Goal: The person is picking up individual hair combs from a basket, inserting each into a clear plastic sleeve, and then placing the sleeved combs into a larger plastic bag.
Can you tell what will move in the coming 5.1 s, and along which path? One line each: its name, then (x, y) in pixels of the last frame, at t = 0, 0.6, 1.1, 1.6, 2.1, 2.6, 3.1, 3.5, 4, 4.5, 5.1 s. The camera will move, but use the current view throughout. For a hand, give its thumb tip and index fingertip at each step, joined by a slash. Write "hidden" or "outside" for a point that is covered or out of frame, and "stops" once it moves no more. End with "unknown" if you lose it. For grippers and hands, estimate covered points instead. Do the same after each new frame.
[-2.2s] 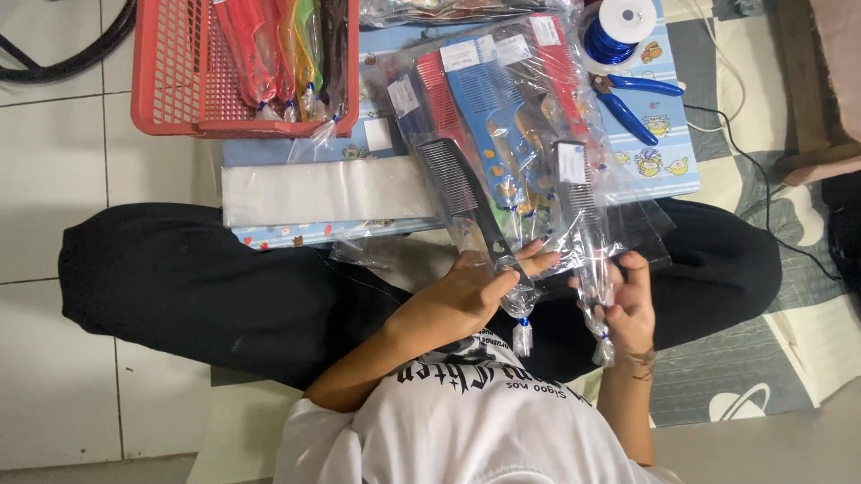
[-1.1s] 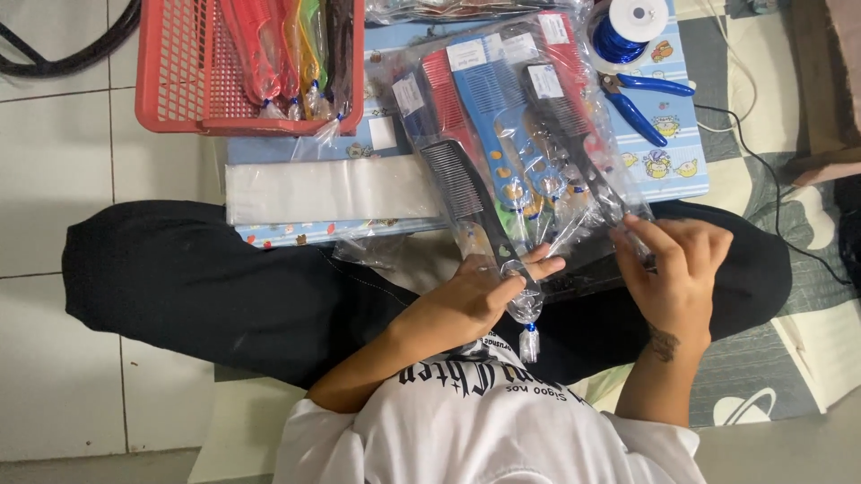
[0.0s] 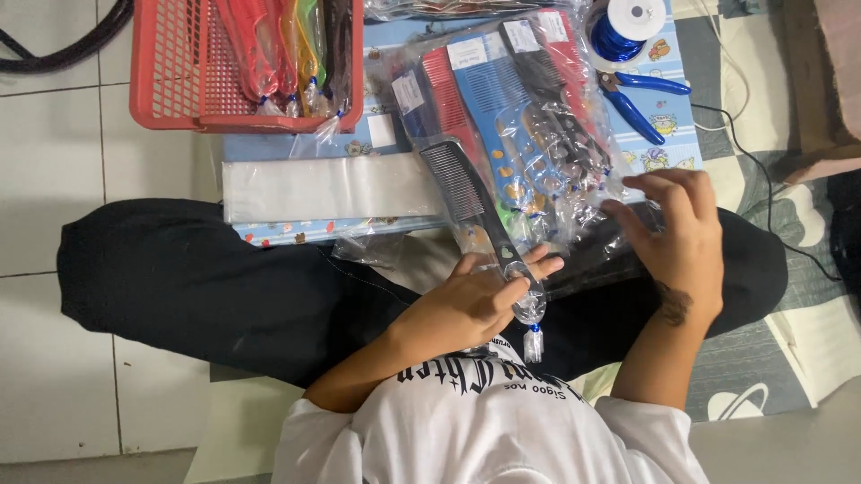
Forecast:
black comb in clear sleeve: (482, 218) (510, 208) (647, 281) (670, 325) (623, 249) (566, 169) (539, 119) (532, 98) (526, 93) (525, 93) (524, 100)
left hand: (500, 301)/(547, 274) (538, 304)/(559, 314) (539, 327)/(588, 348) (523, 303)/(559, 269) (527, 307)/(562, 275) stops
right hand: (608, 202)/(631, 185) (539, 400)/(548, 348) (754, 390)/(747, 410) (841, 409)/(827, 395) (701, 338)/(715, 339) (632, 275)/(645, 254) (594, 223)/(614, 218) (601, 203)/(631, 176) (591, 197)/(586, 171) (606, 239)/(622, 251) (584, 243)/(577, 198)

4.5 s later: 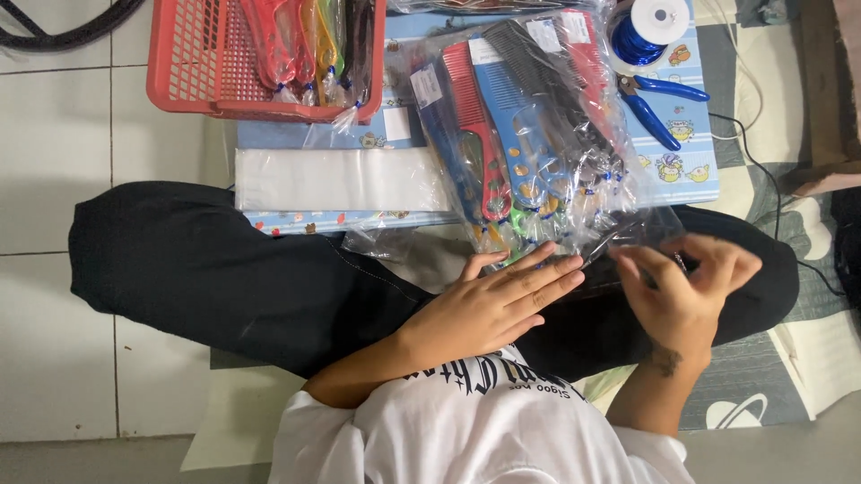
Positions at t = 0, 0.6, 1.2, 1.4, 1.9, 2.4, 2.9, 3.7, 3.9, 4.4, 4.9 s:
black comb in clear sleeve: (548, 94) (547, 101) (648, 266) (643, 263) (568, 174) (552, 146) (535, 115) (522, 109) stops
left hand: (543, 312)/(580, 276) (543, 313)/(578, 279) (540, 315)/(578, 282) (538, 313)/(577, 282) (543, 317)/(580, 283) (539, 317)/(574, 283) (544, 313)/(580, 280) (446, 302)/(491, 278) (308, 197)/(346, 152) (244, 82)/(278, 52) (213, 65)/(256, 7)
right hand: (622, 244)/(638, 257) (599, 247)/(595, 202) (713, 353)/(747, 336) (742, 350)/(729, 329) (646, 292)/(644, 243) (618, 263)/(643, 261) (601, 221)/(607, 204) (620, 258)/(638, 252) (695, 289)/(725, 285) (684, 291)/(699, 288) (653, 299)/(661, 298)

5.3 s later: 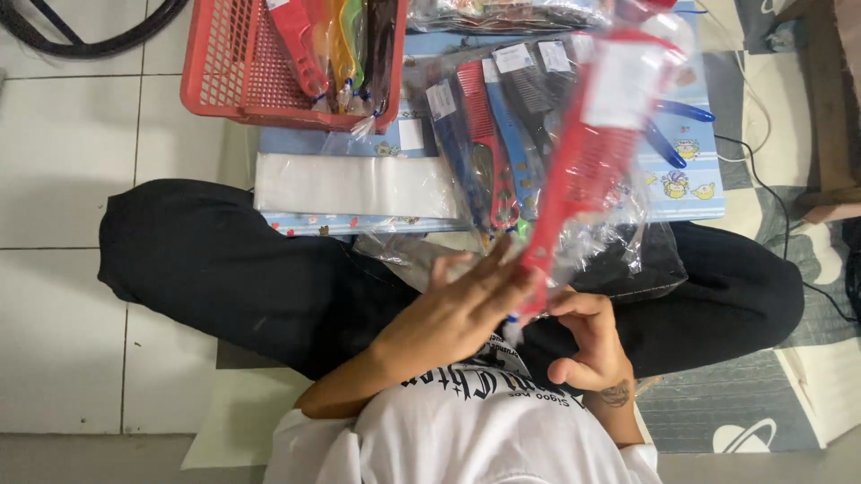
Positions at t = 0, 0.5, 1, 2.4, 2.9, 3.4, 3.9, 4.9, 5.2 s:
red comb in clear sleeve: (589, 164) (809, 351) (631, 336) (468, 186) (467, 180) (458, 144) stops
left hand: (500, 299)/(525, 277) (527, 327)/(571, 338) (500, 305)/(526, 301) (508, 309)/(538, 306) (509, 307)/(533, 304) (509, 306)/(532, 306) (499, 314)/(520, 300) (481, 313)/(486, 308) (483, 318)/(482, 314)
right hand: (551, 365)/(561, 314) (743, 355)/(768, 333) (749, 373)/(723, 355) (525, 305)/(514, 257) (520, 296)/(509, 256) (490, 287)/(492, 223) (544, 316)/(531, 271) (687, 250)/(705, 235) (696, 244)/(699, 249)

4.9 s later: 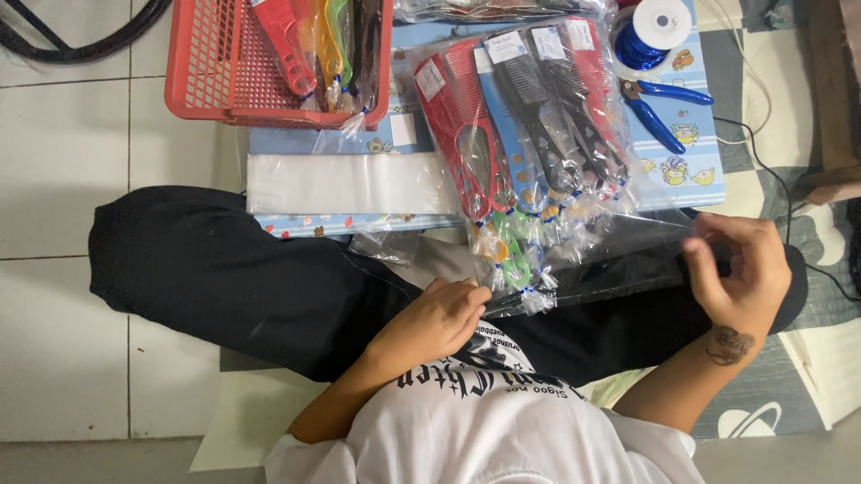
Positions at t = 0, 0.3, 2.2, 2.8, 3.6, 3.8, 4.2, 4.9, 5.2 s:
yellow comb in clear sleeve: (327, 34) (327, 34) (248, 86) (625, 182) (700, 351) (631, 330) (633, 284) (630, 288) (625, 303)
left hand: (478, 309)/(483, 304) (480, 314)/(479, 310) (217, 136)/(193, 106) (552, 324)/(570, 341) (495, 316)/(527, 300) (507, 318)/(552, 309) (537, 305)/(581, 289) (519, 272)/(580, 268) (515, 275)/(571, 247)
right hand: (686, 238)/(704, 223) (695, 232)/(697, 237) (725, 270)/(736, 264) (607, 329)/(602, 261) (748, 385)/(738, 327) (689, 371)/(675, 323) (695, 329)/(670, 284) (706, 338)/(670, 285) (685, 336)/(670, 283)

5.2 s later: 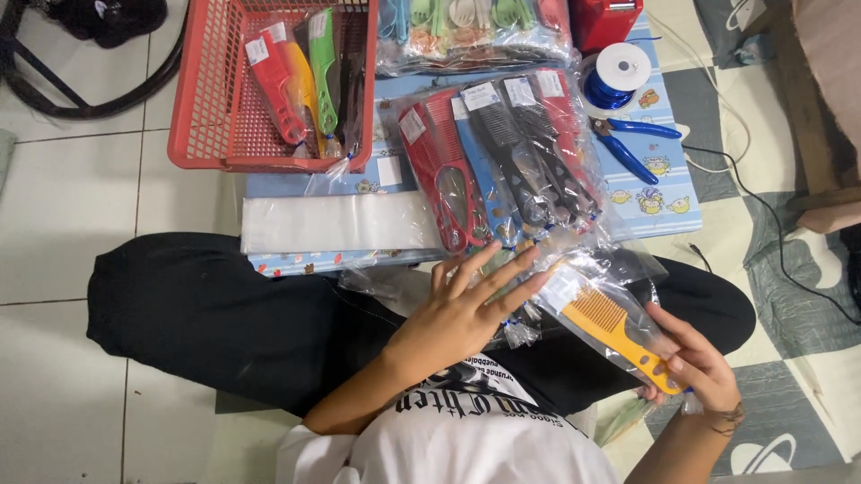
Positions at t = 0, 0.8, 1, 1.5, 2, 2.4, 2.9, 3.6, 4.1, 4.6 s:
yellow comb in clear sleeve: (612, 331) (609, 320) (623, 300) (617, 277) (599, 210) (578, 176) (564, 155) (549, 148) (546, 140) (546, 140)
green comb in clear sleeve: (323, 70) (323, 70) (323, 70) (323, 70) (323, 70) (323, 70) (323, 70) (323, 70) (323, 70) (317, 52)
left hand: (497, 306)/(543, 278) (535, 317)/(570, 283) (534, 318)/(568, 282) (536, 318)/(570, 282) (534, 320)/(567, 283) (535, 319)/(567, 284) (535, 318)/(568, 286) (520, 323)/(546, 281) (284, 115)/(316, 105) (289, 86)/(321, 37)
right hand: (672, 363)/(653, 310) (673, 360)/(669, 305) (683, 348)/(677, 316) (686, 376)/(666, 298) (648, 316)/(664, 279) (606, 280)/(631, 254) (641, 248)/(618, 222) (604, 232)/(606, 216) (627, 229)/(621, 226) (672, 305)/(675, 302)

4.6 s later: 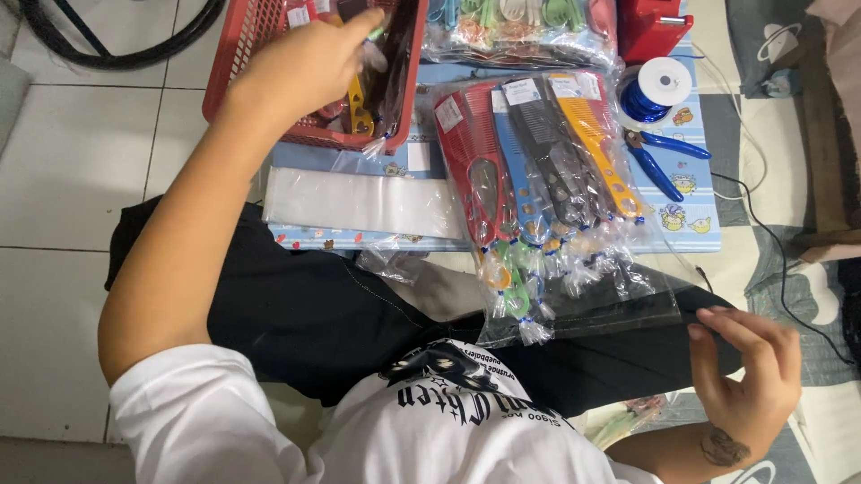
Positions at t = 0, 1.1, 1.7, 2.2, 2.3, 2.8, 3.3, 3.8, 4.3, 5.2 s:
green comb in clear sleeve: (375, 27) (761, 278) (609, 366) (581, 294) (573, 272) (541, 210) (518, 178) (494, 165) stops
red comb in clear sleeve: (301, 19) (301, 19) (301, 19) (301, 19) (301, 19) (301, 19) (301, 19) (301, 19) (301, 19) (382, 102)
left hand: (345, 57)/(383, 12) (545, 315)/(634, 377) (508, 308)/(524, 306) (515, 312)/(530, 315) (515, 312)/(528, 315) (515, 313)/(528, 315) (513, 316)/(540, 313) (520, 315)/(546, 311) (366, 203)/(403, 173) (342, 171)/(374, 111)
right hand: (699, 320)/(704, 317) (727, 337)/(698, 327) (695, 392)/(666, 378) (659, 372)/(647, 314) (663, 386)/(650, 306) (596, 309)/(616, 296) (595, 287)/(597, 270) (546, 247)/(536, 242) (624, 358)/(640, 347) (619, 394)/(626, 377)

